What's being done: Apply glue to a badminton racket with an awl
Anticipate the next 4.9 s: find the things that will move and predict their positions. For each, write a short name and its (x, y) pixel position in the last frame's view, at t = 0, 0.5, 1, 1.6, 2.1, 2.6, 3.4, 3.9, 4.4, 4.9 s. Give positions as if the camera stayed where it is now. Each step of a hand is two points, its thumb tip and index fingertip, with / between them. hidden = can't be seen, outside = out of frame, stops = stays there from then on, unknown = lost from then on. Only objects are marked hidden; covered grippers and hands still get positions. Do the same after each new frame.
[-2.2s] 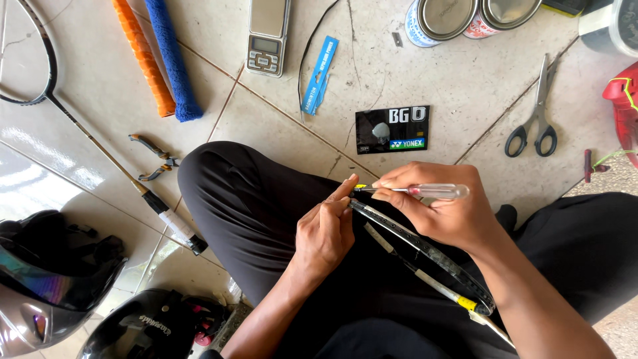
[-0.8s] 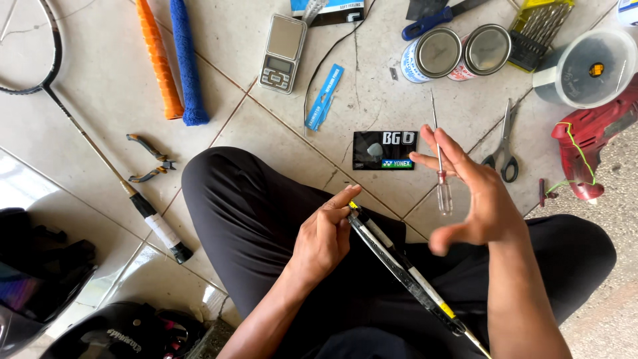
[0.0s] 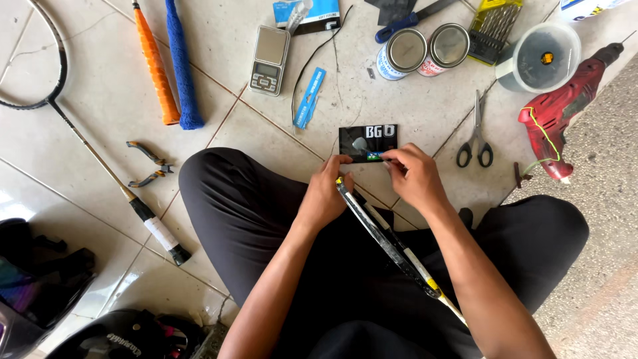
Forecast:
black and yellow badminton racket: (390, 242) (391, 242) (391, 242) (391, 243) (390, 243) (414, 233) (417, 231) (409, 226) (408, 212) (406, 214)
awl with clear handle: (389, 162) (383, 162) (380, 163) (388, 160) (390, 159) (404, 193) (400, 186) (424, 163) (434, 152) (423, 157)
right hand: (385, 164)/(380, 158) (383, 165)/(377, 158) (382, 166)/(375, 162) (396, 161)/(386, 158) (395, 159)/(386, 161) (375, 219)/(374, 187) (379, 202)/(379, 168) (410, 162)/(411, 145) (404, 145)/(391, 137) (389, 160)/(401, 156)

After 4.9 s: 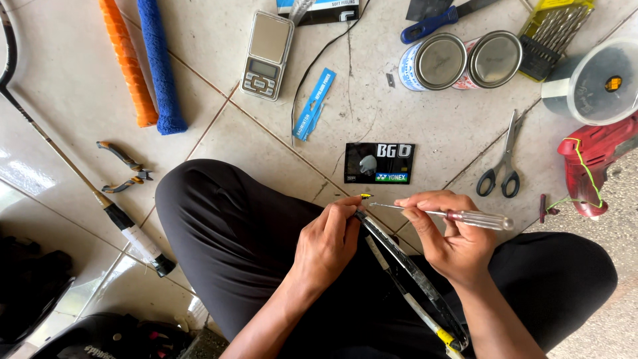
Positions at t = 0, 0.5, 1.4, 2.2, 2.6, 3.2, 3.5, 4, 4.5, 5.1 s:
awl with clear handle: (447, 214) (428, 205) (396, 194) (427, 204) (428, 204) (400, 200) (415, 217) (412, 210) (407, 203) (402, 199)
right hand: (403, 209)/(418, 209) (388, 199)/(403, 201) (373, 191)/(378, 194) (392, 199)/(403, 203) (389, 198)/(401, 203) (382, 192)/(388, 196) (387, 202)/(397, 209) (385, 197)/(394, 203) (380, 196)/(388, 200) (380, 197)/(388, 198)

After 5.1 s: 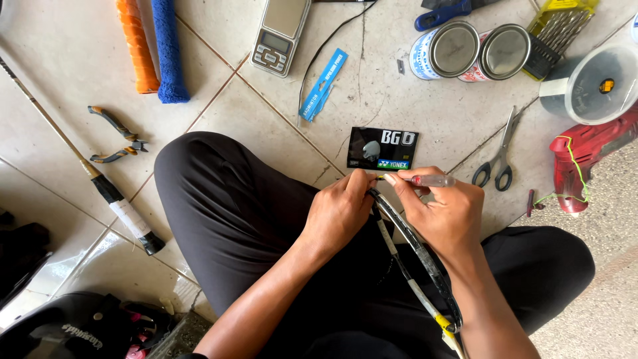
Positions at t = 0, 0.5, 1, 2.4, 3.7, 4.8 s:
black and yellow badminton racket: (424, 254) (424, 253) (422, 255) (418, 261) (375, 250) (373, 241)
awl with clear handle: (416, 179) (412, 179) (438, 191) (486, 178) (461, 222) (399, 174)
left hand: (368, 183)/(362, 193) (370, 181)/(362, 193) (370, 182)/(361, 193) (362, 190)/(359, 188) (354, 181)/(359, 173) (350, 172)/(356, 168)
right hand: (393, 177)/(402, 178) (392, 174)/(400, 175) (409, 177)/(419, 185) (444, 170)/(456, 173) (490, 250)/(451, 179) (396, 177)/(388, 173)

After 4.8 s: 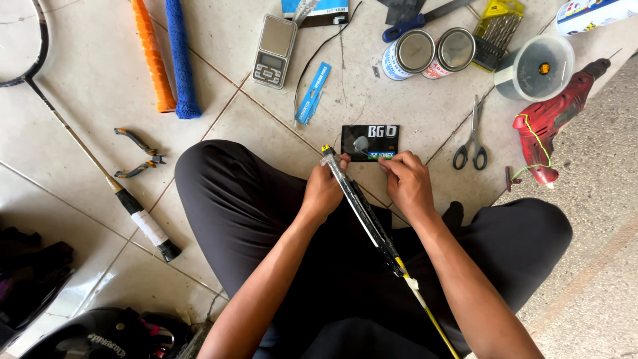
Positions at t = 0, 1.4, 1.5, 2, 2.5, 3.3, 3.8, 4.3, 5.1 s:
black and yellow badminton racket: (371, 219) outside outside outside outside outside outside outside outside
awl with clear handle: (387, 163) (472, 277) (483, 300) outside hidden hidden hidden hidden hidden
left hand: (343, 160)/(348, 159) (414, 300)/(418, 297) (412, 326)/(427, 329) outside outside outside outside outside outside
right hand: (385, 166)/(377, 162) (483, 273)/(457, 254) (480, 294)/(477, 266) outside unknown

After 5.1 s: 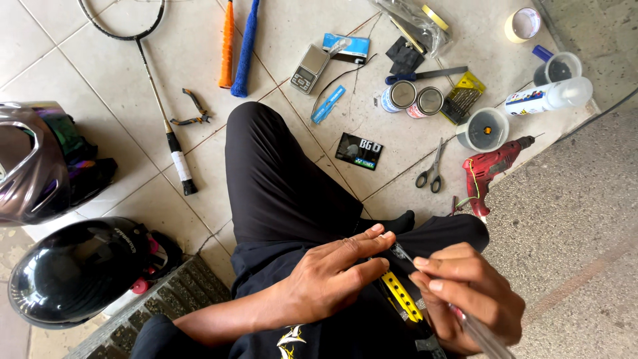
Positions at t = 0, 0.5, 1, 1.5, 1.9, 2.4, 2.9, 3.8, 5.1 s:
black and yellow badminton racket: (415, 314) (410, 317) (409, 318) (407, 319) (406, 317) (405, 315) (402, 315) (378, 290) (368, 252)
awl with clear handle: (454, 309) (453, 306) (471, 312) (448, 313) (443, 312) (443, 303) (510, 277) (465, 187) (389, 164)
left hand: (362, 270)/(383, 264) (364, 273)/(380, 267) (361, 272)/(378, 268) (360, 272)/(377, 271) (355, 271)/(375, 268) (356, 269)/(375, 266) (355, 266)/(372, 266) (352, 246)/(364, 243) (344, 211)/(346, 209)
right hand: (420, 281)/(435, 285) (419, 276)/(440, 283) (440, 293)/(452, 292) (439, 313)/(452, 322) (437, 318)/(444, 330) (430, 305)/(439, 312) (483, 269)/(501, 269) (454, 180)/(458, 178) (391, 169)/(387, 173)

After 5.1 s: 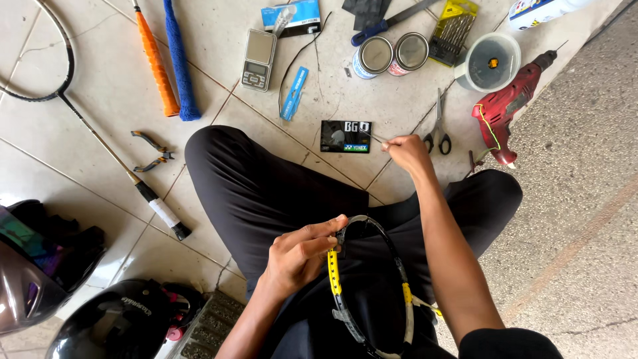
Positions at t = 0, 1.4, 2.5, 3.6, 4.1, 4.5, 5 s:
black and yellow badminton racket: (371, 289) (369, 304) (359, 298) (364, 302) (364, 301) (364, 300) (393, 352)
awl with clear handle: (381, 141) (381, 146) (374, 153) (369, 148) (372, 149) (375, 145) (512, 267)
black Yonex BG6 string packet: (345, 137) (342, 150) (353, 143) (351, 142) (351, 137) (344, 133) (341, 149)
left hand: (331, 241)/(331, 244) (337, 255)/(340, 253) (327, 256)/(324, 253) (328, 253)/(328, 255) (328, 253)/(327, 253) (332, 253)/(331, 250) (367, 282)/(370, 280)
right hand: (385, 146)/(382, 151) (373, 158)/(385, 155) (383, 159)/(372, 156) (383, 151)/(370, 151) (377, 151)/(368, 149) (380, 146)/(371, 143) (509, 275)/(511, 243)

